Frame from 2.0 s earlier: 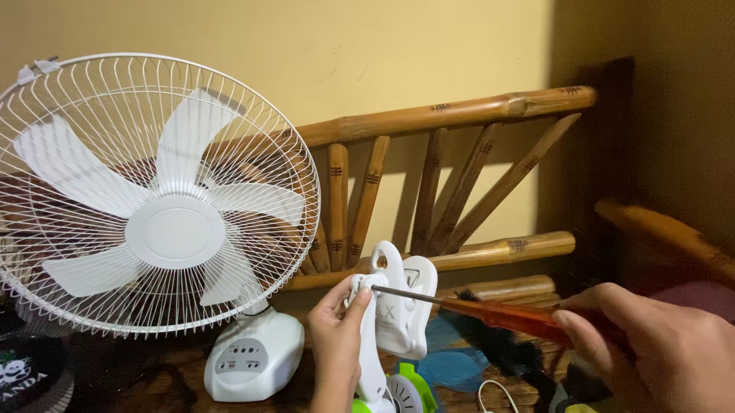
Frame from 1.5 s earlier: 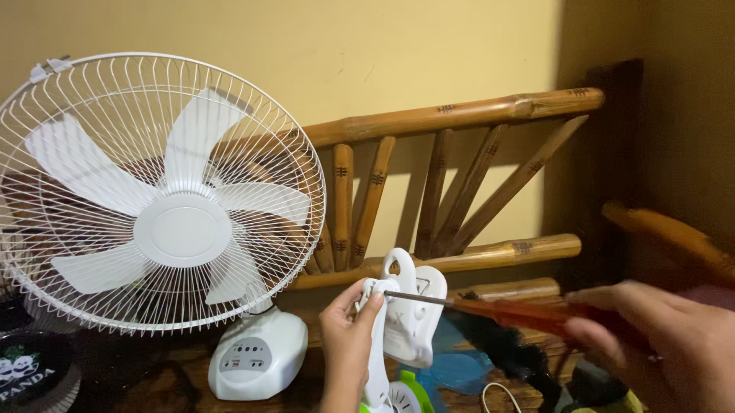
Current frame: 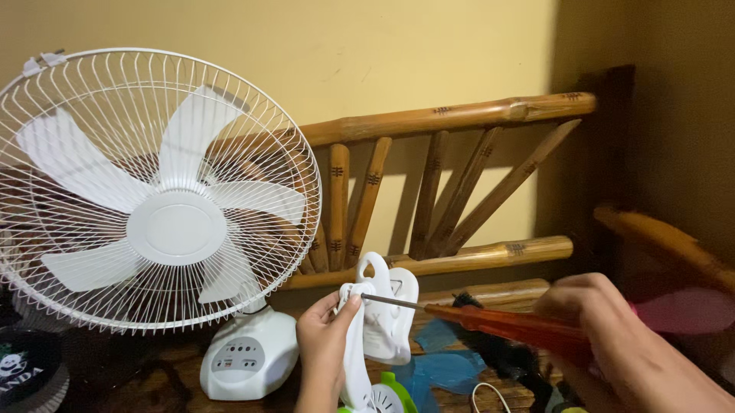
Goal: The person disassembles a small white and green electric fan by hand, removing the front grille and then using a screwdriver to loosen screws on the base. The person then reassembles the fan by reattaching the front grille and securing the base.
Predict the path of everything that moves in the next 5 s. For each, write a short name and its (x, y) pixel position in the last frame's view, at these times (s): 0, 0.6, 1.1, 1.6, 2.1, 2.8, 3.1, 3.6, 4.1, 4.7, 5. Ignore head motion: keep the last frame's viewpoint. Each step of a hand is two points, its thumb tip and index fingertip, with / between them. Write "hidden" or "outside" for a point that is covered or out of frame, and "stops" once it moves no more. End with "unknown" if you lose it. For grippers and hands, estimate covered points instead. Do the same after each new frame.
small white and green clip fan: (362, 344) (362, 343) (361, 340) (363, 340) (362, 338) (363, 338) (361, 337) (365, 332) (367, 330) (370, 307) (383, 306)
red-handled screwdriver: (488, 320) (492, 314) (498, 301) (497, 299) (497, 308) (494, 314) (493, 306) (495, 315) (497, 315) (515, 294) (540, 268)
left hand: (356, 298)/(352, 290) (358, 300)/(350, 292) (364, 303)/(350, 288) (364, 300)/(351, 288) (364, 299)/(350, 286) (364, 299)/(349, 288) (361, 296)/(348, 283) (366, 296)/(353, 282) (368, 294)/(354, 282) (368, 268)/(354, 253) (373, 262)/(360, 245)
right hand: (555, 361)/(538, 307) (541, 339)/(542, 303) (549, 321)/(555, 281) (557, 318)/(562, 288) (554, 334)/(554, 302) (571, 337)/(583, 341) (556, 343)/(554, 299) (555, 351)/(555, 313) (554, 352)/(545, 300) (572, 335)/(562, 290) (638, 335)/(627, 257)

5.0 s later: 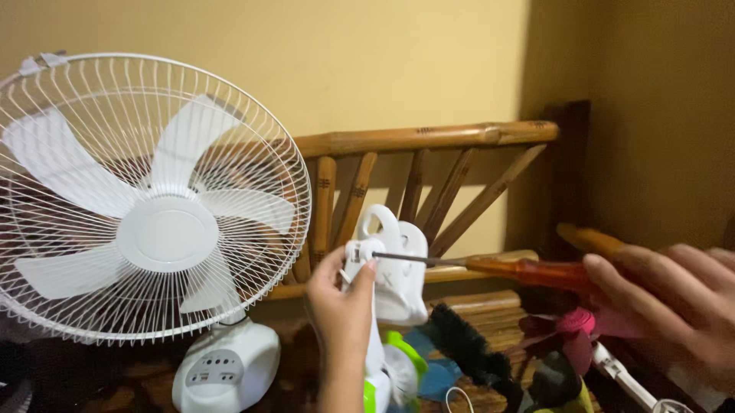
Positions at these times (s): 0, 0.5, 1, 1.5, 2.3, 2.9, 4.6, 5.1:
small white and green clip fan: (380, 307) (387, 317) (383, 319) (389, 321) (405, 321) (411, 325) (402, 293) (395, 294)
red-handled screwdriver: (526, 271) (555, 292) (552, 307) (554, 270) (566, 310) (589, 307) hidden (617, 325)
left hand: (371, 265)/(358, 249) (381, 277)/(363, 255) (375, 280)/(355, 258) (382, 281)/(363, 263) (398, 292)/(368, 258) (409, 295)/(390, 265) (473, 295)/(460, 299) (457, 296)/(452, 307)
right hand: (612, 329)/(602, 259) (625, 314)/(612, 299) (609, 316)/(601, 296) (620, 308)/(611, 288) (627, 310)/(617, 289) (622, 313)/(613, 292) unknown

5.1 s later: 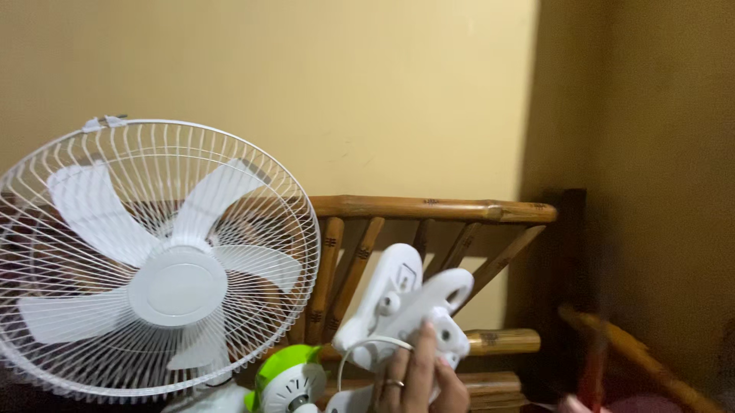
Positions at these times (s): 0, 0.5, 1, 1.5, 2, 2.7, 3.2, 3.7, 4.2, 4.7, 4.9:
small white and green clip fan: (379, 350) (404, 360) (411, 372) (409, 365) (396, 336) (371, 380) (375, 381) (377, 380) (378, 389) (369, 393) (369, 396)
red-handled screwdriver: (591, 390) (552, 357) (558, 367) (566, 368) (521, 341) (555, 329) (534, 326) (533, 326) (527, 330) (522, 350) (521, 348)
left hand: (435, 354)/(430, 365) (469, 380)/(460, 385) (490, 379)/(481, 376) (490, 379)/(487, 358) (405, 331)/(375, 290) (380, 347)/(368, 313) (385, 346)/(376, 314) (381, 345)/(369, 318) (383, 350)/(372, 324) (380, 362)/(370, 329) (378, 362)/(370, 329)
right hand: (499, 381)/(502, 383) (500, 380)/(501, 389) (519, 387)/(512, 381) (524, 382)/(508, 376) (523, 371)/(521, 350) (568, 346)/(571, 311) (557, 341)/(554, 309) (561, 346)/(555, 313) (551, 348)/(548, 318) (568, 375)/(557, 336) (571, 374)/(558, 332)

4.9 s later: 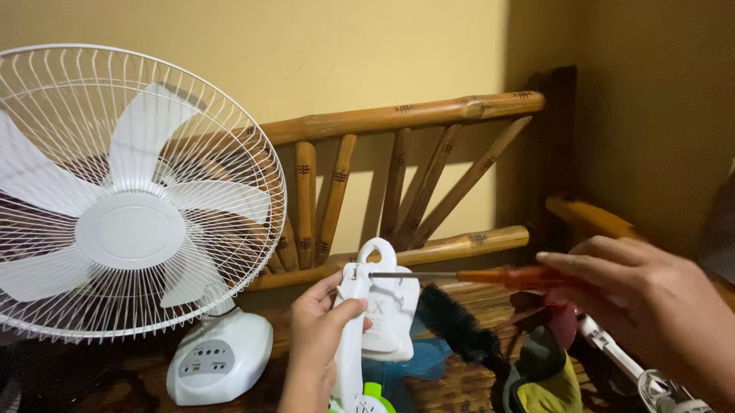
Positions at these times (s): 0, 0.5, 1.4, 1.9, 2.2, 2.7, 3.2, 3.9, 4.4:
small white and green clip fan: (355, 337) (347, 332) (335, 339) (332, 336) (334, 334) (337, 340) (335, 341) (341, 335) (345, 345)
red-handled screwdriver: (513, 278) (501, 275) (471, 273) (464, 275) (475, 276) (475, 285) (479, 296) (485, 298) (490, 313)
left hand: (361, 304)/(352, 272) (354, 299)/(344, 269) (342, 307)/(329, 281) (338, 305)/(323, 282) (342, 304)/(330, 277) (343, 307)/(332, 280) (343, 304)/(329, 279) (350, 300)/(337, 272) (355, 306)/(345, 281)
right hand: (567, 300)/(554, 257) (573, 263)/(566, 254) (532, 276)/(534, 254) (516, 285)/(516, 260) (531, 280)/(526, 269) (547, 313)/(523, 271) (535, 318)/(523, 283) (527, 325)/(519, 285) (528, 338)/(504, 296)

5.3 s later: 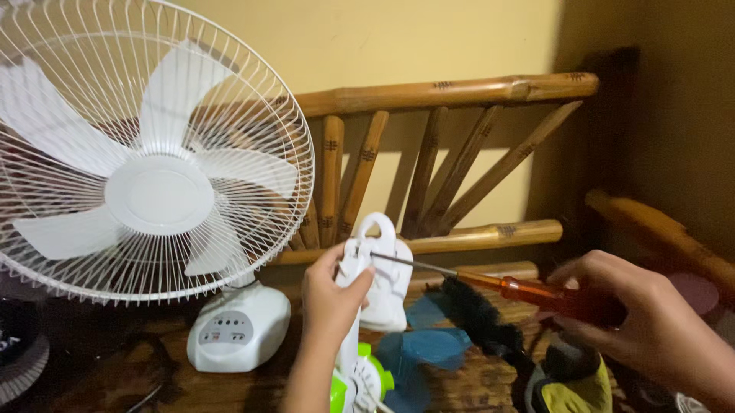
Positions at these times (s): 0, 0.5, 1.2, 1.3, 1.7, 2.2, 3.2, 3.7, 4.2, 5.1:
small white and green clip fan: (358, 312) (358, 314) (351, 318) (352, 316) (360, 313) (365, 316) (415, 316) (450, 317) (458, 303) (459, 308)
red-handled screwdriver: (513, 288) (515, 299) (500, 294) (502, 293) (517, 300) (522, 296) (494, 372) (493, 382) stops
left hand: (372, 269)/(363, 246) (371, 276)/(359, 249) (362, 278)/(349, 255) (362, 279)/(349, 254) (367, 282)/(353, 252) (377, 275)/(365, 254) (426, 298)/(390, 260) (463, 309)/(443, 277) (466, 318)/(453, 284) (480, 315)/(460, 280)
right hand: (558, 326)/(550, 278) (545, 328)/(525, 289) (537, 330)/(510, 284) (537, 330)/(511, 284) (539, 322)/(527, 294) (557, 331)/(539, 286) (501, 375)/(501, 369) (473, 271)/(477, 249) (485, 285)/(496, 261) (493, 285)/(510, 252)

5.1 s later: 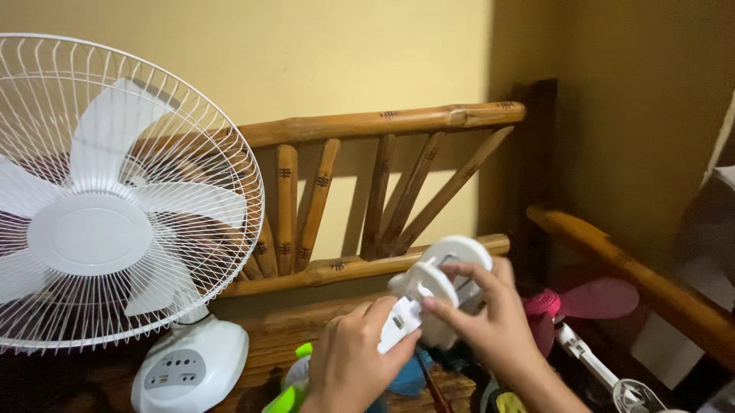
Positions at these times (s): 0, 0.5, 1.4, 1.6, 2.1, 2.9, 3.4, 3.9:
small white and green clip fan: (400, 328) (394, 319) (418, 264) (444, 244) (430, 243) (390, 281) (429, 305) (414, 308)
left hand: (419, 334)/(399, 300) (416, 328)/(399, 296) (310, 290)/(255, 264) (327, 294)/(324, 313) (385, 286)/(377, 267) (384, 288)/(416, 291) (432, 337)/(438, 322) (397, 315)/(404, 309)
right hand: (429, 302)/(444, 269) (467, 279)/(447, 276) (498, 319)/(482, 316) (487, 325)/(472, 322) (452, 335)/(435, 334) (450, 305)/(437, 282) (449, 304)/(437, 280) (419, 323)/(439, 286)

